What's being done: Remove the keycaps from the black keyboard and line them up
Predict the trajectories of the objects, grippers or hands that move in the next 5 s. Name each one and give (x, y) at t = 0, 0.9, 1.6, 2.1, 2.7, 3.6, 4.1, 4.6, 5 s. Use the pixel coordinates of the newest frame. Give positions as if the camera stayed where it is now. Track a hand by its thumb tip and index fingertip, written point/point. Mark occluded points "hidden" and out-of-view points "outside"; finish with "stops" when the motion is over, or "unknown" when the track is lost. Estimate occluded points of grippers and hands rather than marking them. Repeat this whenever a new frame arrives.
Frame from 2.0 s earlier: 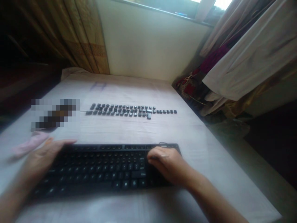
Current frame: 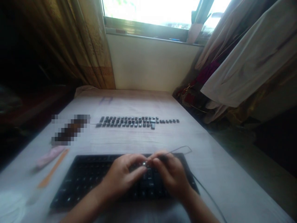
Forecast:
wire keycap puller: (167, 155) (157, 158) (163, 124) (163, 124) (187, 135) (170, 160) (167, 162) (188, 150) (173, 158)
black keycap: (145, 164) (142, 159) (158, 126) stops
left hand: (145, 169)/(147, 162) (142, 161)/(141, 157) (123, 151)/(126, 146) (127, 155)/(130, 150) (131, 161)/(133, 155) (132, 160)/(133, 155) (142, 196)/(141, 157) (140, 199)/(143, 158) (144, 193)/(144, 158)
right hand: (155, 159)/(152, 160) (147, 160)/(144, 159) (158, 126)/(158, 125) (158, 127)/(157, 124) (185, 127)/(174, 138) (163, 165)/(162, 166) (161, 166)/(161, 169) (174, 152)/(173, 155) (170, 160)/(164, 163)

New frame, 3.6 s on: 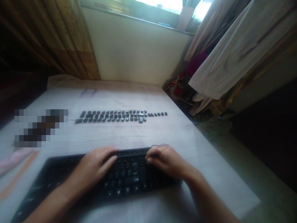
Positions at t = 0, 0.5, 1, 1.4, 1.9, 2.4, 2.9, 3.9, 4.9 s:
wire keycap puller: (155, 154) (152, 157) (172, 143) (157, 152) (151, 159) (148, 159) (145, 160) stops
black keycap: hidden hidden (152, 152) (150, 156) (141, 165) (135, 168) (133, 165) (132, 163) (132, 163)
left hand: (115, 157)/(118, 152) (126, 192)/(126, 153) (125, 195)/(128, 154) (128, 190)/(130, 154) (130, 176)/(133, 155) (133, 171)/(135, 166) (131, 168)/(133, 163) (130, 165)/(132, 161) (131, 164)/(132, 161)
right hand: (148, 159)/(146, 161) (145, 161)/(146, 164) (159, 146)/(158, 149) (154, 155)/(149, 158) (142, 164)/(141, 170) (137, 162)/(139, 173) (135, 167)/(134, 165) (136, 166)/(132, 161) (136, 164)/(131, 160)

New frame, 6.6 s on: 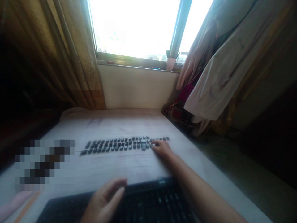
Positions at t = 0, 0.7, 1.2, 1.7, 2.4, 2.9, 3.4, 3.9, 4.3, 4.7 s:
wire keycap puller: (166, 145) (177, 149) (180, 167) (172, 173) (165, 187) (165, 191) (176, 174) (164, 185) (159, 187) (153, 196)
black keycap: hidden hidden hidden hidden hidden hidden (162, 185) (158, 194) (145, 202) (139, 204)
left hand: (123, 188)/(125, 183) (127, 200)/(129, 186) (128, 202)/(131, 187) (129, 202)/(131, 187) (128, 202)/(131, 187) (129, 202)/(132, 187) (129, 203)/(132, 187) (128, 204)/(131, 187) (139, 212)/(141, 200) (139, 209)/(138, 205)

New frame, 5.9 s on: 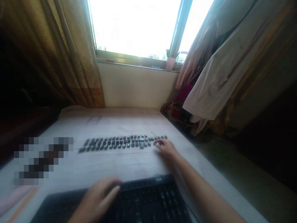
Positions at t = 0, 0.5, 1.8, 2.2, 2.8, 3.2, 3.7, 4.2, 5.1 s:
wire keycap puller: (159, 141) (157, 140) (177, 160) (175, 168) (169, 181) (170, 184) (168, 184) (173, 176) (166, 177)
black keycap: hidden hidden hidden hidden hidden hidden hidden (165, 192) (149, 184)
left hand: (117, 187)/(121, 184) (117, 188)/(121, 184) (121, 190)/(122, 183) (121, 190)/(122, 182) (121, 191)/(122, 183) (121, 191)/(121, 182) (121, 191)/(122, 182) outside/(123, 181) (149, 189)/(148, 184)
right hand: (155, 145)/(155, 143) (152, 143)/(152, 141) (171, 158)/(170, 165) (166, 177)/(167, 179) (163, 189)/(162, 193) (164, 190)/(163, 194) (161, 190)/(161, 193) (166, 179)/(166, 185) (157, 180)/(154, 185)

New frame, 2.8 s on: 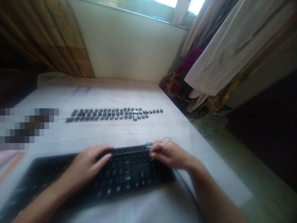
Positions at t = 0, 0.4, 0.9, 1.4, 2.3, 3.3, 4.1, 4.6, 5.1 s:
wire keycap puller: (158, 148) (159, 150) (157, 150) (162, 144) (155, 144) (154, 129) (155, 114) (155, 114) (175, 123)
black keycap: hidden hidden hidden (152, 156) (137, 150) (145, 130) (150, 116) stops
left hand: (111, 156)/(112, 149) (110, 156)/(112, 149) (111, 156)/(113, 149) (111, 179)/(114, 148) (137, 154)/(137, 150) (130, 152)/(131, 142) (121, 147)/(124, 147) (121, 149)/(123, 147) (123, 149)/(125, 148)
right hand: (151, 154)/(151, 158) (152, 155)/(151, 158) (150, 155)/(149, 157) (155, 146)/(154, 151) (145, 147)/(141, 151) (148, 133)/(145, 130) (150, 116)/(150, 114) (151, 114)/(151, 112) (174, 116)/(162, 130)

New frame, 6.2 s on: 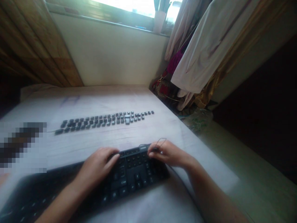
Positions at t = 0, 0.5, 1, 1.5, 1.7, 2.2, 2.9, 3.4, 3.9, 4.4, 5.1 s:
wire keycap puller: (155, 148) (158, 148) (164, 139) (148, 149) (146, 150) (139, 153) (155, 123) (152, 116) (156, 117) (161, 118) (166, 142)
black keycap: hidden hidden (149, 150) (131, 158) (129, 159) (127, 152) (147, 125) (147, 118) stops
left hand: (118, 155)/(119, 154) (119, 155)/(121, 153) (118, 156)/(120, 153) (131, 165)/(131, 157) (130, 162)/(133, 160) (127, 158)/(127, 156) (112, 150)/(113, 144) (112, 152)/(115, 153) stops
right hand: (149, 155)/(147, 156) (150, 154)/(150, 156) (157, 143)/(156, 143) (136, 155)/(135, 157) (133, 157)/(131, 158) (133, 152)/(129, 154) (148, 127)/(147, 125) (147, 118)/(147, 116) unknown

